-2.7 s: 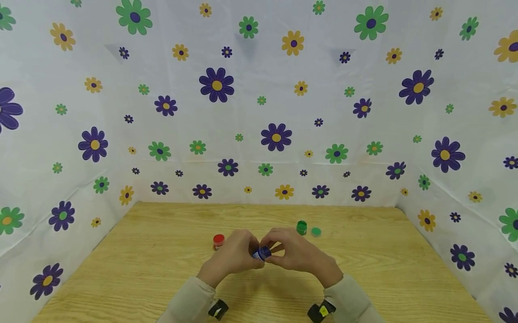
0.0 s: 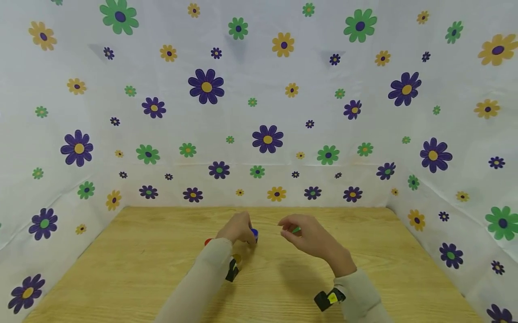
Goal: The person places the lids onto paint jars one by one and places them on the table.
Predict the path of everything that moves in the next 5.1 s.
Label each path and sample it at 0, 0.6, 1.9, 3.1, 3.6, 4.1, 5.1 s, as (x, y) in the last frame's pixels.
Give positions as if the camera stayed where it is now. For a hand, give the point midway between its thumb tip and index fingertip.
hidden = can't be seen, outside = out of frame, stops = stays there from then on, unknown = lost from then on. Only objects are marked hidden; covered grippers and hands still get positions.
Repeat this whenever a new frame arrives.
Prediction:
green paint jar: (296, 231) (296, 231) (294, 228) (275, 240) (274, 247) (273, 252) (270, 255)
green jar lid: hidden hidden hidden (309, 232) (307, 234) (293, 235) (276, 249)
left hand: (246, 233) (246, 227) (285, 228) (269, 242) (267, 247) (268, 253) (268, 254)
right hand: (271, 226) (287, 223) (291, 223) (293, 230) (291, 233) (279, 234) (264, 246)

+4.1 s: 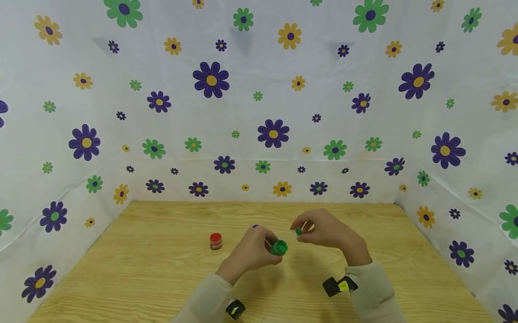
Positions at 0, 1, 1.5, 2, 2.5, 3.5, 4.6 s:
green jar lid: (299, 231) (282, 245) stops
right hand: (284, 230) (269, 242) stops

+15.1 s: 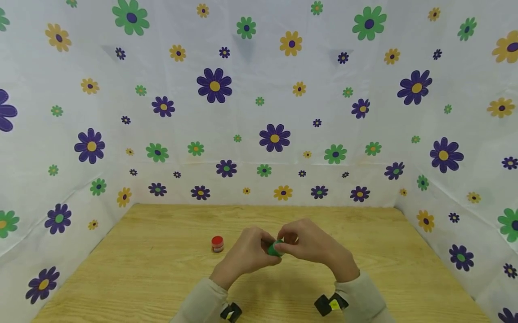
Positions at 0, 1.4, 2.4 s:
right hand: (267, 242) (267, 244) (277, 232)

